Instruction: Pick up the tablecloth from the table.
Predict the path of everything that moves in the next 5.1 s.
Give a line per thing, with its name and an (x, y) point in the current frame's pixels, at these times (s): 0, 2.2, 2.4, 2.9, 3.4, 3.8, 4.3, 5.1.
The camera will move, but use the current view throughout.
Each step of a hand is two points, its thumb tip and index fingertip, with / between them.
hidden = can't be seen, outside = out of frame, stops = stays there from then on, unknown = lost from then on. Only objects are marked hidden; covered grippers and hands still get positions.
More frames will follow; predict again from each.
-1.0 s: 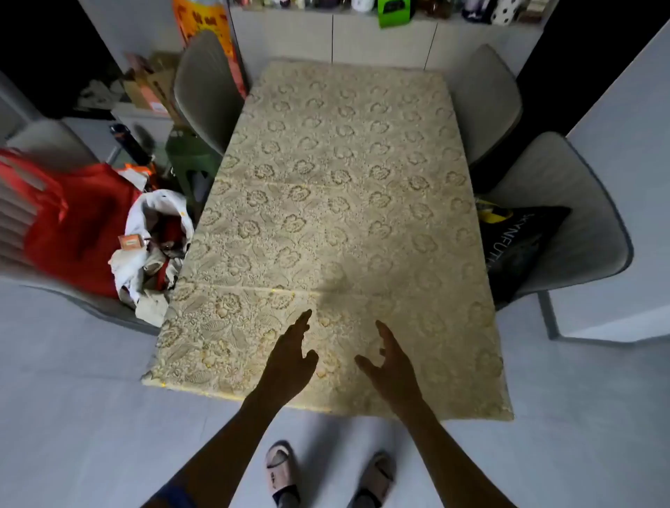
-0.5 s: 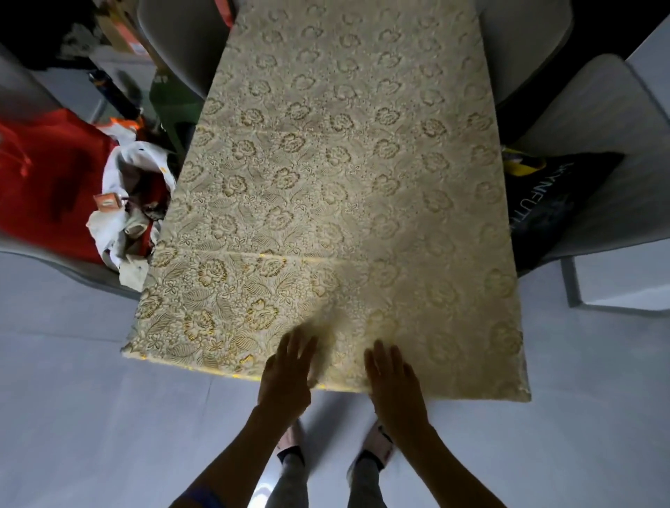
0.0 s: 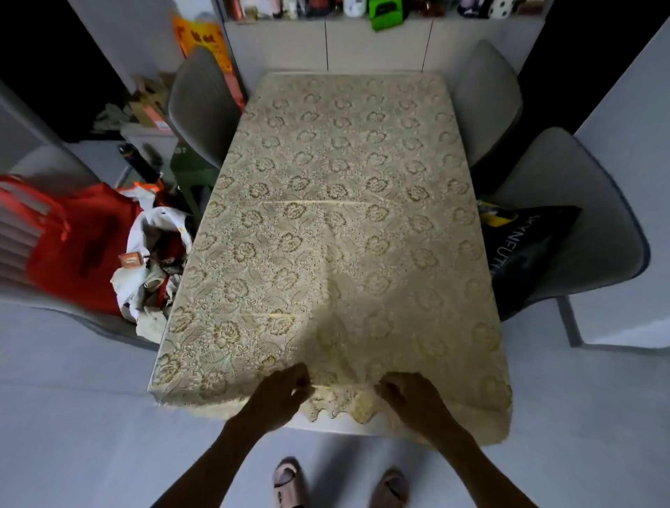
gold floral lace tablecloth: (335, 241) (345, 275) (343, 268) (332, 258) (330, 255) (344, 282) (347, 290) (339, 269)
left hand: (311, 386)/(304, 389) (280, 309)/(289, 296) (286, 242)/(288, 198) (315, 399)/(337, 349) (317, 417)/(325, 402) (364, 446)/(360, 443) (307, 361)/(306, 322) (246, 213)/(237, 201)
right hand: (377, 387)/(383, 399) (442, 379)/(443, 374) (457, 252)/(468, 228) (400, 379)/(410, 356) (471, 405)/(493, 386) (449, 415)/(450, 433) (432, 421)/(433, 436) (413, 346)/(429, 362)

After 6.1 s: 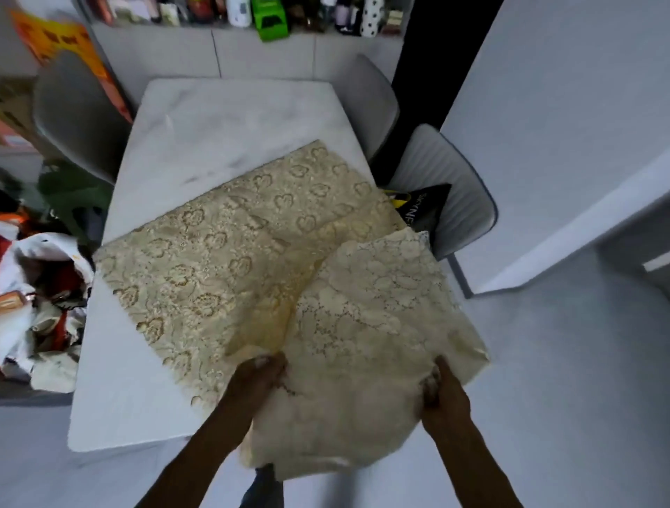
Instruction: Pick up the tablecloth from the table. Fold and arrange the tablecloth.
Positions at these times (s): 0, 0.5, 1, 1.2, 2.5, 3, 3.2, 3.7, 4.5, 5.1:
gold floral lace tablecloth: (309, 304) (469, 423) (407, 378) (373, 341) (614, 483) (653, 507) (638, 478) outside outside outside
left hand: (293, 355)/(298, 378) outside/(660, 417) (637, 473)/(615, 409) (545, 482)/(540, 427) outside outside outside outside outside outside/(666, 484)
right hand: (442, 357)/(432, 359) outside/(628, 475) (639, 411)/(643, 466) (611, 385)/(608, 436) outside outside outside outside outside outside

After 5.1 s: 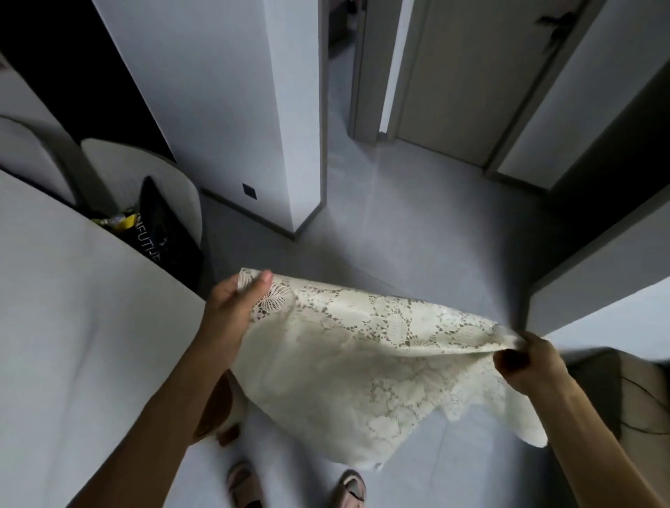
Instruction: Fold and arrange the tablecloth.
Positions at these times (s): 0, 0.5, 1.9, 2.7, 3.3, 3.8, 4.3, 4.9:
gold floral lace tablecloth: (366, 361) (404, 362) (272, 403) (297, 353) (334, 362) (347, 388) (361, 400) (338, 376)
left hand: (270, 275)/(275, 287) (408, 338)/(388, 344) (259, 363)/(231, 361) (262, 361)/(237, 367) (286, 444)/(282, 425) (303, 404)/(309, 400) (328, 425)/(330, 417) (296, 376)/(292, 379)
right hand: (510, 333)/(509, 334) (424, 308)/(410, 282) (293, 370)/(281, 367) (356, 305)/(348, 313) (377, 314)/(396, 310) (403, 318)/(419, 306) (423, 325)/(436, 318) (384, 390)/(379, 337)

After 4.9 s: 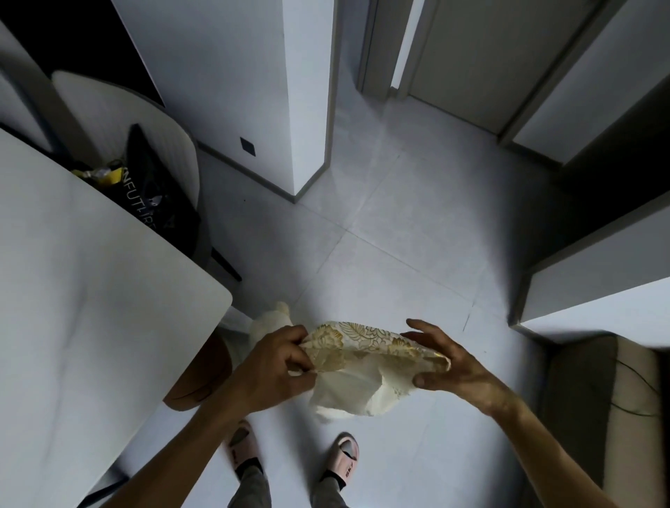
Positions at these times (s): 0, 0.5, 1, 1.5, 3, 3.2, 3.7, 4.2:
gold floral lace tablecloth: (361, 372) (348, 330) (375, 311) (389, 322) (389, 319) (389, 319) (360, 333) (425, 314)
left hand: (317, 373)/(310, 373) (281, 362)/(288, 350) (302, 390)/(298, 385) (370, 346)/(369, 309) (351, 314)/(343, 317) (357, 315)/(348, 317) (344, 324)/(331, 300) (362, 378)/(347, 356)
right hand: (411, 389)/(405, 329) (419, 295)/(413, 303) (420, 222)/(428, 250) (406, 250)/(431, 283) (441, 274)/(440, 275) (426, 316)/(415, 281) (406, 282)/(425, 285) (488, 215)/(542, 222)

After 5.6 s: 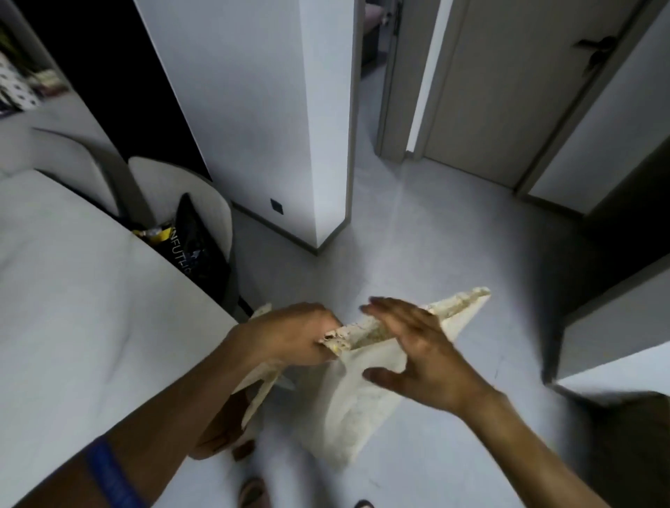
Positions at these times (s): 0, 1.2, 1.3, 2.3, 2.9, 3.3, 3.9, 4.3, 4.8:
gold floral lace tablecloth: (351, 382) (283, 369) (268, 359) (217, 338) (261, 329) (290, 304) (351, 343) (378, 344) (327, 400)
left hand: (338, 355)/(332, 350) (282, 295)/(288, 292) (287, 287)/(292, 284) (239, 244)/(250, 238) (252, 249)/(255, 231) (334, 422)/(335, 371) (338, 353)/(324, 370) (340, 425)/(334, 407) (351, 414)/(369, 377)
right hand: (369, 371)/(366, 314) (331, 381)/(342, 367) (332, 390)/(342, 381) (259, 265)/(286, 260) (305, 310)/(302, 326) (319, 293)/(315, 315) (388, 296)/(371, 309) (408, 289)/(399, 304) (354, 377)/(324, 346)

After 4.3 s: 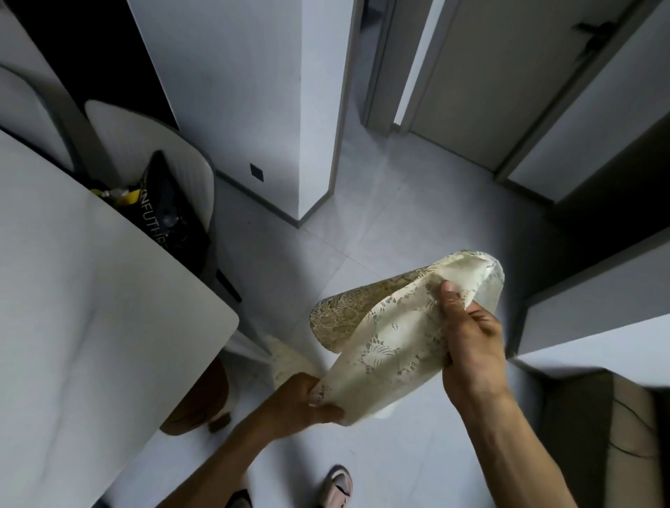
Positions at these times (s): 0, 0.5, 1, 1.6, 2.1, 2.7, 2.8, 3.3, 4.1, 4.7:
gold floral lace tablecloth: (393, 335) (346, 398) (326, 399) (356, 383) (381, 415) (366, 372) (359, 365) (343, 342) (379, 345) (406, 337)
left hand: (347, 416)/(338, 396) (373, 413)/(396, 376) (300, 426)/(291, 419) (349, 395)/(347, 393) (392, 385)/(393, 381) (368, 340)/(357, 343) (361, 338)/(353, 337) (318, 314)/(316, 313) (332, 352)/(332, 339) (316, 316)/(314, 316)
right hand: (436, 282)/(423, 296) (370, 372)/(339, 338) (398, 360)/(400, 360) (427, 348)/(406, 363) (442, 351)/(441, 376) (447, 376)/(424, 356) (419, 375)/(419, 361) (414, 354)/(420, 350) (441, 263)/(456, 254) (503, 284)/(525, 265)

